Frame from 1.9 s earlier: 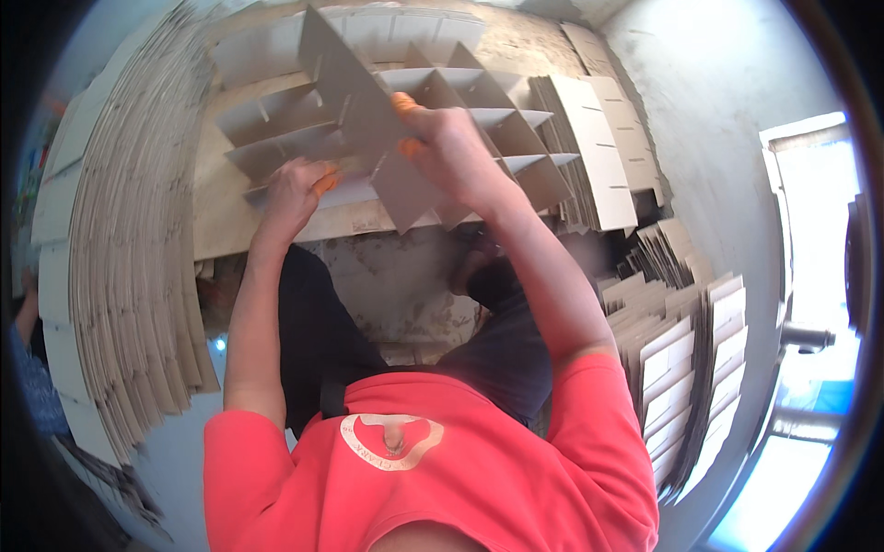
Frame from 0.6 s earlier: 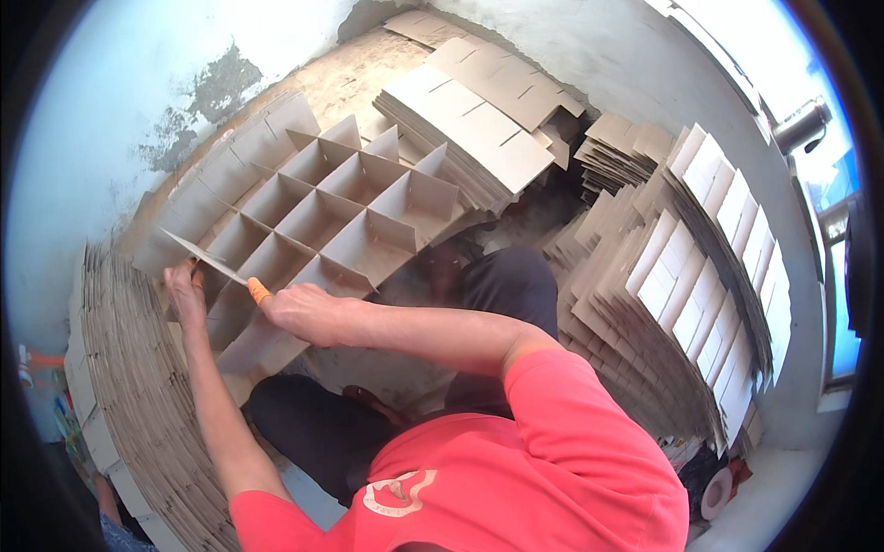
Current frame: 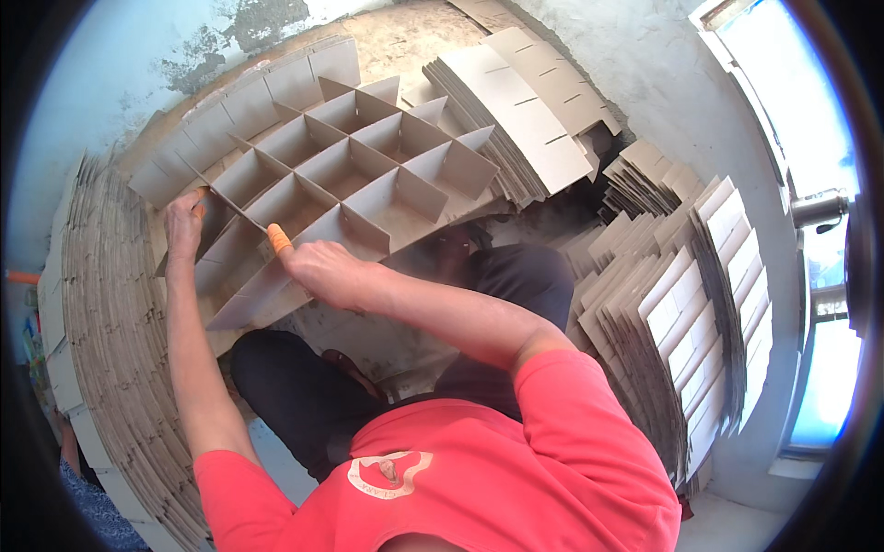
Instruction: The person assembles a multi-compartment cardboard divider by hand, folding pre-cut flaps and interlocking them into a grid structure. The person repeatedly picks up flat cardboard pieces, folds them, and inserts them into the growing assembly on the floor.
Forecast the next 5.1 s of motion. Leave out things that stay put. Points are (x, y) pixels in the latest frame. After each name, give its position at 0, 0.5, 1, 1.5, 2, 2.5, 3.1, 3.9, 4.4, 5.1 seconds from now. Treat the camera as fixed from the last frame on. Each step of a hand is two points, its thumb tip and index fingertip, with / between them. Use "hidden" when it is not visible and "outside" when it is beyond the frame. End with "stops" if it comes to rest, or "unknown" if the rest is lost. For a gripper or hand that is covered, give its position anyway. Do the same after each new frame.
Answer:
assembled cardboard divider grid: (338, 196) (328, 197) (328, 197) (328, 197) (328, 197) (328, 197) (284, 211) (312, 202) (317, 194) (297, 229)
short slotted cardboard strip: (251, 225) (265, 243) (265, 243) (265, 243) (265, 243) (265, 243) (265, 243) (265, 243) (265, 243) hidden
short slotted cardboard strip: (518, 117) (518, 117) (518, 117) (516, 106) (529, 74) (221, 229) (194, 267) (193, 271) (205, 278) hidden
left hand: (196, 207)/(200, 192) (193, 211)/(187, 194) (191, 238)/(180, 215) (202, 261)/(190, 236) (208, 280)/(192, 257) (238, 303)/(213, 285) (239, 306)/(233, 302) (230, 308)/(225, 303) (247, 323)/(211, 275) (250, 253)/(247, 208)
right hand: (320, 275)/(283, 230) (321, 254)/(297, 229) (521, 171)/(531, 168) (512, 166)/(535, 163) (564, 117)/(566, 100) (294, 222)/(297, 217) (245, 281)/(231, 256) (261, 320)/(257, 319) (239, 218)/(255, 164) (332, 227)/(321, 204)

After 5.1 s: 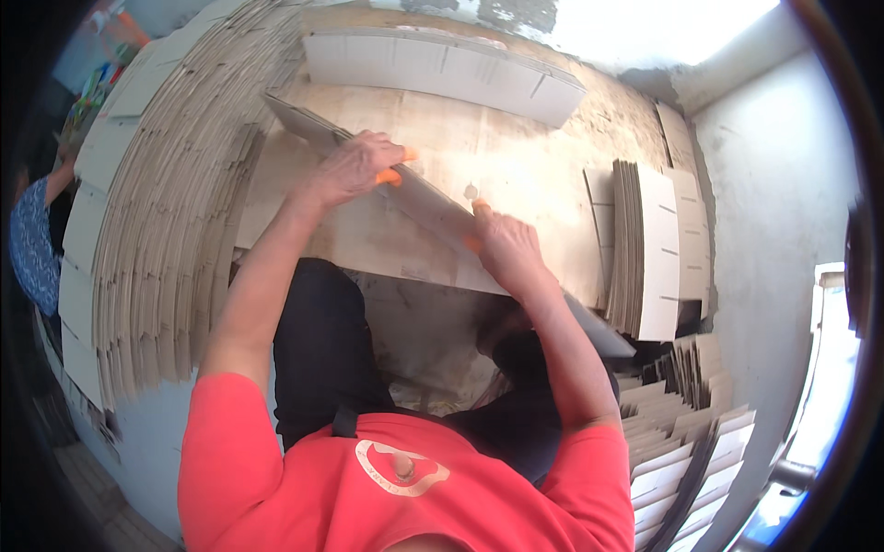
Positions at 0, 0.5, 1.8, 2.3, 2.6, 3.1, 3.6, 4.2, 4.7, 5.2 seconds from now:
assembled cardboard divider grid: (435, 207) (446, 153) (99, 171) (99, 171) hidden hidden hidden hidden hidden hidden
short slotted cardboard strip: (659, 251) (659, 251) (663, 237) (627, 163) (505, 139) (597, 125) (604, 134) (607, 141) (597, 140) (585, 138)
long slotted cardboard strip: hidden hidden hidden hidden hidden (439, 65) (453, 71) (464, 104) (473, 128) (491, 167)
left hand: (383, 194)/(410, 156) (395, 134)/(414, 120) (321, 148)/(305, 128) (469, 154)/(448, 133) (465, 143)/(464, 146) (488, 90)/(485, 57) (472, 58)/(486, 48) (515, 112)/(516, 111) (519, 138)/(524, 136) (552, 170)/(552, 143)
right hand: (473, 234)/(477, 208) (532, 235)/(526, 199) (639, 275)/(645, 285) (660, 222)/(654, 224) (552, 204)/(553, 189) (585, 180)/(612, 165) (594, 170)/(623, 154) (598, 170)/(632, 150) (594, 168)/(628, 145) (583, 191)/(604, 158)

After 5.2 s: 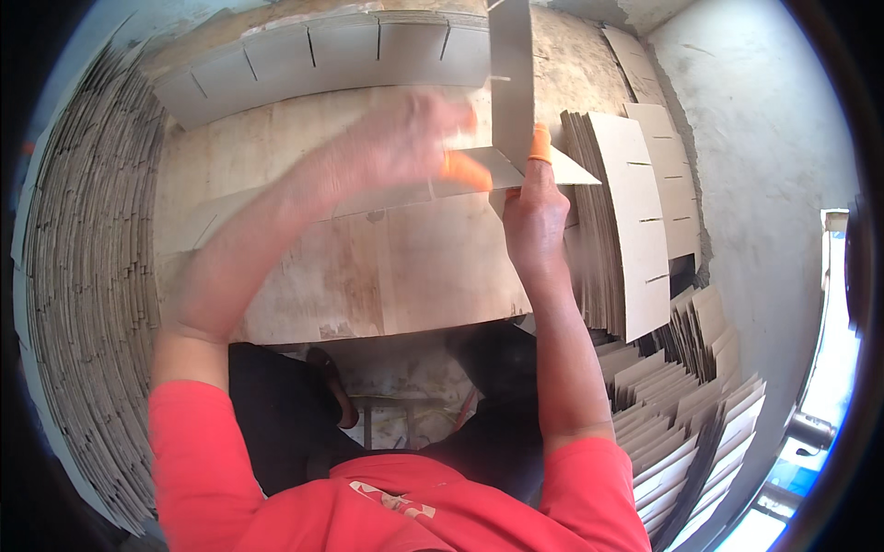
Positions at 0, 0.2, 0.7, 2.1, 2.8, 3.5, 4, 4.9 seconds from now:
short slotted cardboard strip: (511, 103) (511, 92) (514, 95) (504, 114) (485, 113) (483, 112) (500, 134) (493, 179)
long slotted cardboard strip: (380, 190) (386, 179) (392, 197) (385, 210) (385, 212) (379, 234) (392, 288) (409, 308)
long slotted cardboard strip: (338, 55) (338, 55) (328, 57) (383, 95) (378, 122) (371, 145) (380, 201) (393, 250)
long slotted cardboard strip: hidden hidden hidden (294, 52) (336, 59) (332, 68) (346, 93) (344, 148)
left hand: (466, 169)/(459, 129) (409, 54)/(402, 19) (389, 33)/(398, 26) (446, 84)/(425, 53) (386, 32)/(397, 22) (386, 37)/(391, 29) (405, 69)/(406, 52) (400, 123)/(440, 106)
right hand: (522, 179)/(542, 129) (513, 172)/(541, 118) (514, 172)/(553, 109) (509, 187)/(534, 129) (507, 195)/(524, 127) (506, 205)/(530, 138) (531, 253)/(549, 166) (549, 289)/(551, 207)

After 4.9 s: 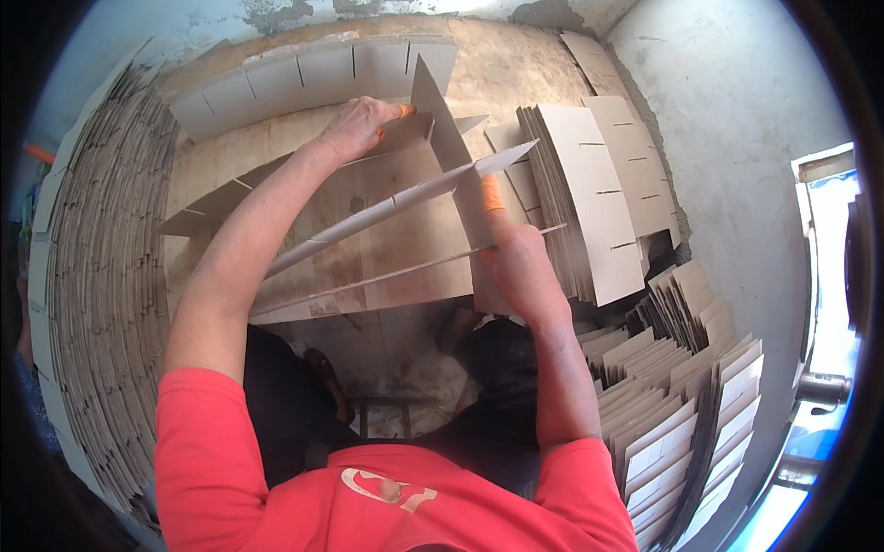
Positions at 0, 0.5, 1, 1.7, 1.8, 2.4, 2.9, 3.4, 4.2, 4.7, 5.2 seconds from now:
short slotted cardboard strip: (457, 168) (455, 170) (474, 177) (484, 186) stops
long slotted cardboard strip: (387, 279) (388, 276) (383, 262) (369, 254) (369, 254) (369, 254) (356, 261) (351, 270) (337, 278) stops
long slotted cardboard strip: (366, 218) (364, 216) (360, 215) (347, 201) (348, 201) (326, 209) stops
short slotted cardboard strip: (591, 197) (591, 197) (591, 197) (591, 197) (593, 192) (581, 167) (445, 179) (444, 191) (443, 177) (438, 170) (428, 186)
left hand: (375, 128)/(407, 112) (392, 136)/(419, 117) (293, 185)/(301, 150) (309, 217)/(298, 201) (311, 214)/(304, 193) (335, 264)/(325, 229) (352, 261)/(342, 253) (356, 264)/(349, 253) (332, 137)/(328, 134) (337, 135)/(338, 125) (334, 135)/(329, 128)
right hand: (508, 251)/(498, 177) (499, 243)/(487, 184) (525, 227)/(514, 175) (587, 249)/(599, 252) (593, 249)/(602, 249) (626, 206)/(637, 189) (502, 216)/(511, 192) (497, 226)/(505, 186) (506, 223)/(515, 186) (496, 218)/(504, 175) (488, 228)/(493, 204)

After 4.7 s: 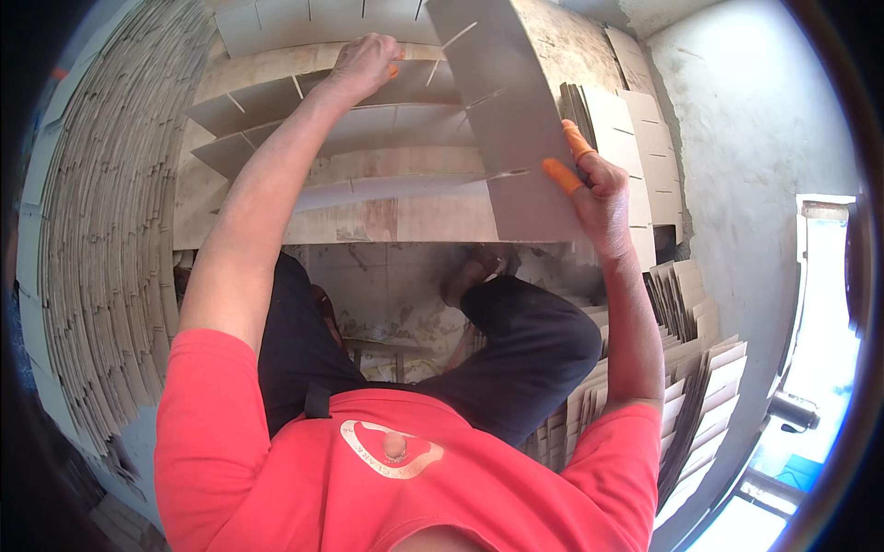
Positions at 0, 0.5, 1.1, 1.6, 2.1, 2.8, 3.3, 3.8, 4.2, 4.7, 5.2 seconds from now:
long slotted cardboard strip: (401, 188) (401, 188) (401, 188) (401, 188) (401, 188) (401, 188) (417, 196) (418, 189) (418, 189) (396, 194) (395, 194)
short slotted cardboard strip: (504, 113) (490, 126) (475, 118) (478, 120) (469, 128) (487, 139) (481, 151) (469, 132) stops
short slotted cardboard strip: (619, 163) (619, 163) (619, 163) (619, 163) (619, 163) (619, 163) (619, 163) (619, 163) (629, 163) (501, 131) (448, 125)
left hand: (391, 68)/(394, 59) (388, 67)/(385, 60) (390, 64)/(376, 55) (393, 66)/(389, 60) (395, 62)/(389, 56) (425, 121)/(423, 107) (453, 183)/(451, 172) (425, 185)/(414, 164) (401, 196)/(390, 161) (373, 197)/(370, 184) (377, 187)/(367, 183)
right hand: (548, 167)/(560, 132) (537, 176)/(543, 156) (513, 164)/(513, 141) (501, 122)/(498, 96) (489, 114)/(488, 103) (507, 122)/(530, 127) (510, 213)/(515, 200) (598, 218)/(615, 223) (615, 213)/(628, 217) (542, 161)/(555, 125) (485, 148)/(488, 107)

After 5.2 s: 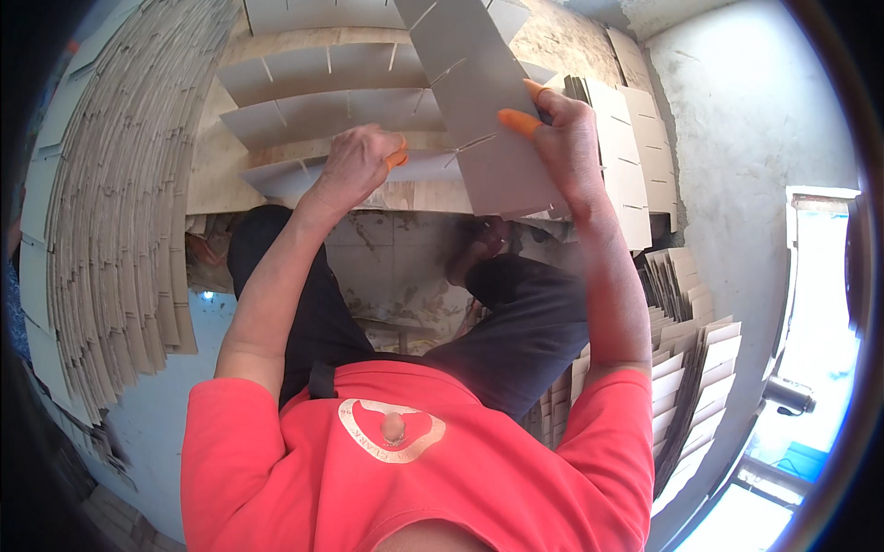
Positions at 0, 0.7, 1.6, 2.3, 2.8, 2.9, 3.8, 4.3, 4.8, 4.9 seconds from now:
long slotted cardboard strip: (414, 166) (420, 169) (416, 165) (414, 166) (404, 157) (404, 157) (404, 157) (404, 157) (404, 157) (394, 159)
short slotted cardboard strip: (477, 97) (463, 94) (452, 98) (427, 112) (433, 123) (433, 123) (433, 123) (433, 123) (433, 123) hidden
short slotted cardboard strip: (620, 159) (620, 159) (620, 159) (620, 159) (620, 159) (620, 159) (620, 159) (620, 151) (530, 99) (454, 89)
left hand: (402, 154)/(393, 150) (405, 157)/(402, 151) (406, 159)/(402, 152) (407, 157)/(405, 146) (447, 125)/(464, 111) (460, 151)/(482, 144) (507, 210)/(526, 200) (362, 169)/(364, 143) (334, 167)/(328, 143) (335, 165)/(330, 151)
right hand: (507, 120)/(509, 86) (498, 123)/(503, 90) (489, 136)/(494, 110) (456, 147)/(464, 139) (556, 132)/(462, 120) (547, 157)/(457, 154) (563, 244)/(508, 168) (604, 212)/(619, 214) (580, 154)/(587, 155) (529, 145)/(533, 141)

